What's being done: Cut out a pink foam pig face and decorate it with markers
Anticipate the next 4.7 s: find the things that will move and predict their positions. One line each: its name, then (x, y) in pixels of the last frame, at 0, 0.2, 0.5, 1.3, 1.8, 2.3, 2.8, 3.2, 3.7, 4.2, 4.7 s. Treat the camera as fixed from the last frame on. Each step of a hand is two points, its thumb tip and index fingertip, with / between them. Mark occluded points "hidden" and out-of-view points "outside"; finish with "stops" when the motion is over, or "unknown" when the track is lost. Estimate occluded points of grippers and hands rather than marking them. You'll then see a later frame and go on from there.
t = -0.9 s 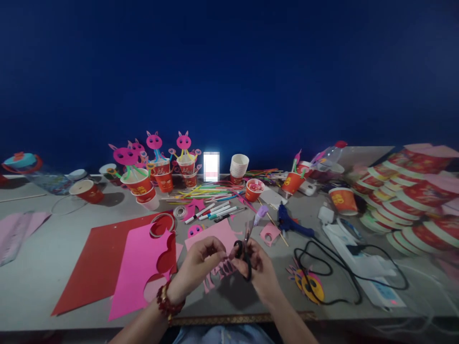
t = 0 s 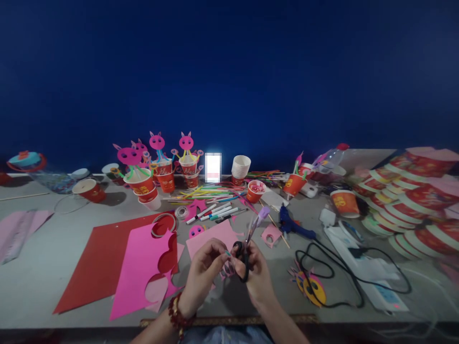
black-handled scissors: hidden hidden hidden (246, 274) (245, 273) (246, 274) (257, 263) (262, 260) (258, 272) (257, 282) (273, 290)
small light pink ear cutout: (229, 254) (228, 253) (225, 252) (225, 255) (226, 255) (226, 255) (220, 256) (201, 253) (210, 248) stops
left hand: (228, 253)/(225, 256) (226, 252)/(224, 257) (226, 252)/(222, 258) (227, 255)/(223, 259) (226, 254)/(223, 257) (226, 253)/(223, 257) (218, 252)/(216, 257) (201, 248)/(200, 252) (206, 246)/(208, 247) (204, 243)/(206, 242) (191, 233)/(194, 228)
right hand: (228, 255)/(236, 253) (223, 263)/(235, 259) (234, 282)/(241, 277) (235, 287)/(245, 280) (234, 287)/(246, 278) (234, 287)/(246, 278) (245, 271)/(259, 271) (261, 265)/(267, 263) (263, 261)/(264, 260) (262, 268)/(263, 264) (243, 266)/(238, 263)

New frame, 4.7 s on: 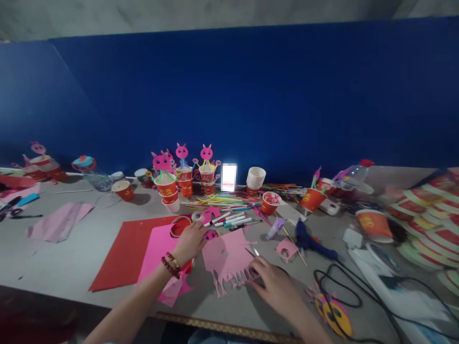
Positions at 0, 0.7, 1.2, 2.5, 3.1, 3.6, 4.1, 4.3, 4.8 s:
round pink foam pig face: (211, 235) (212, 233) (218, 234) (240, 252) (239, 256) (236, 227) (205, 215) (228, 236) (238, 252)
purple glue stick: (275, 228) (275, 228) (275, 228) (276, 227) (264, 245) (250, 265) (248, 270) (252, 270) (262, 265)
purple glue stick cap: hidden hidden hidden hidden hidden (242, 250) (207, 239) (216, 251) (222, 265)
left hand: (205, 237)/(208, 233) (204, 238)/(211, 229) (215, 236)/(216, 214) (242, 262)/(240, 239) (243, 269)/(242, 243) (234, 228)/(241, 224) (205, 216)/(215, 217) (228, 243)/(228, 224) (240, 267)/(240, 238)
right hand: (255, 276)/(250, 273) (251, 277)/(247, 273) (243, 260)/(243, 259) (275, 228)/(279, 224) unknown

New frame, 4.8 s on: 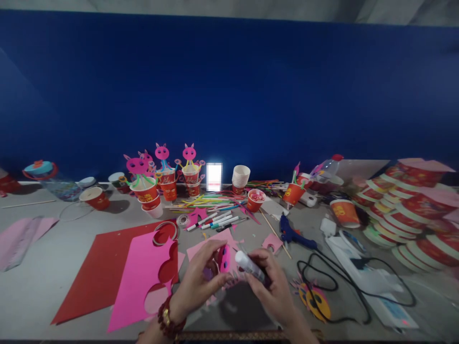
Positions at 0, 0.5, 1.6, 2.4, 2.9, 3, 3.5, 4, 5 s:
round pink foam pig face: (224, 259) (217, 250) (221, 259) stops
purple glue stick: (250, 267) (254, 265) (241, 276) (241, 266) (239, 266) (240, 264) (241, 263) (237, 270) (239, 267)
left hand: (228, 272)/(227, 241) (217, 251)/(227, 248) (228, 262)/(233, 272) (226, 262)/(231, 271) (226, 260)/(231, 269) (226, 260)/(231, 269) (226, 261)/(231, 269) (225, 262)/(230, 271) (226, 263)/(229, 274)
right hand: (249, 272)/(248, 257) (253, 268)/(252, 259) (235, 270)/(234, 262) (231, 265)/(229, 259) (230, 263)/(229, 258) (231, 261)/(230, 257) (232, 260)/(231, 257) (230, 263)/(230, 258) (228, 268)/(227, 262)

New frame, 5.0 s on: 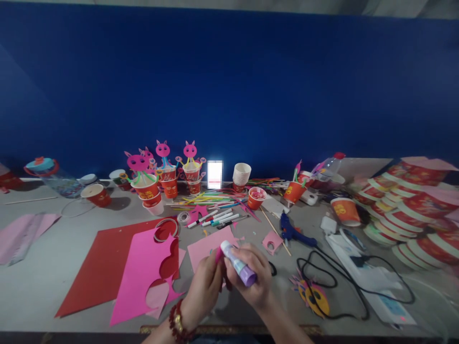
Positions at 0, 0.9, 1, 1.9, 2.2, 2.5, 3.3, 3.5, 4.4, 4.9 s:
round pink foam pig face: (219, 254) (219, 256) (218, 253) (203, 237) (202, 236) (203, 237) (189, 245) (196, 246) (219, 247) (185, 243)
purple glue stick: (239, 264) (241, 267) (238, 268) (232, 274) (231, 280) (231, 282) (252, 220) stops
left hand: (225, 260)/(229, 270) (225, 259)/(233, 264) (226, 259)/(233, 265) (204, 238)/(209, 232) (205, 235)/(210, 235) (208, 238)/(213, 242) (191, 244)/(202, 247) (196, 247)/(211, 253) (215, 259)/(211, 238) (187, 245)/(185, 244)
right hand: (228, 265)/(227, 258) (231, 262)/(230, 256) (231, 262)/(230, 256) (232, 275)/(233, 268) (227, 281)/(230, 274) (225, 282)/(229, 277) (248, 222)/(250, 221) (247, 225)/(251, 219) (229, 254)/(228, 259) (223, 253)/(218, 254)

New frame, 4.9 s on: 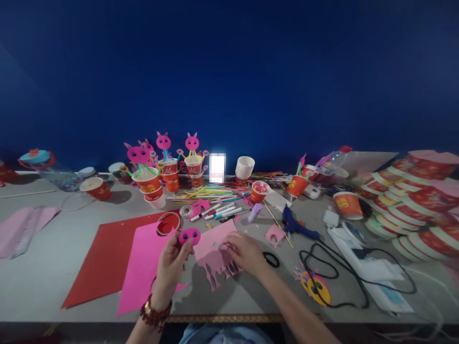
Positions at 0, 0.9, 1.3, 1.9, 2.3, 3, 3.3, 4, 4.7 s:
round pink foam pig face: (189, 237) (205, 250) (217, 262) (229, 276) (226, 271) (223, 257) stops
small light pink ear cutout: (221, 247) (227, 242) (235, 246) (240, 262) (238, 265) (235, 255) (233, 248) (232, 246) (229, 246)
left hand: (192, 239)/(189, 237) (207, 250)/(205, 251) (218, 263)/(222, 262) (223, 274)/(232, 270) (225, 274)/(231, 267) (223, 259)/(222, 261) (225, 256)/(222, 259) stops
right hand: (227, 247)/(222, 247) (229, 245)/(223, 242) (234, 243)/(237, 243) (244, 265)/(243, 269) (242, 268)/(240, 271) (238, 261)/(237, 257) (234, 250)/(233, 253) (232, 245)/(235, 254) (230, 246)/(233, 251)

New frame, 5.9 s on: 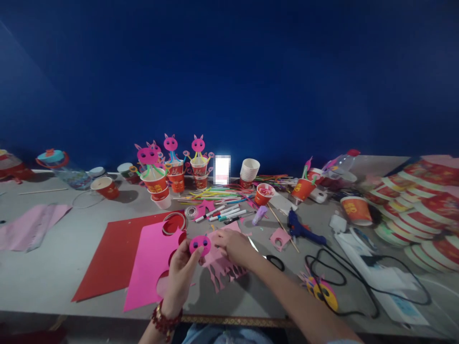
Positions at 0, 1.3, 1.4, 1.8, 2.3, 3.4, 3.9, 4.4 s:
round pink foam pig face: (200, 246) (229, 259) stops
left hand: (201, 244)/(200, 248) (230, 258)/(227, 263) stops
right hand: (223, 247)/(216, 248) (229, 243)/(231, 242) (229, 243)/(230, 243) (228, 243)/(229, 244) (230, 234)/(226, 239) (225, 249)/(227, 249) stops

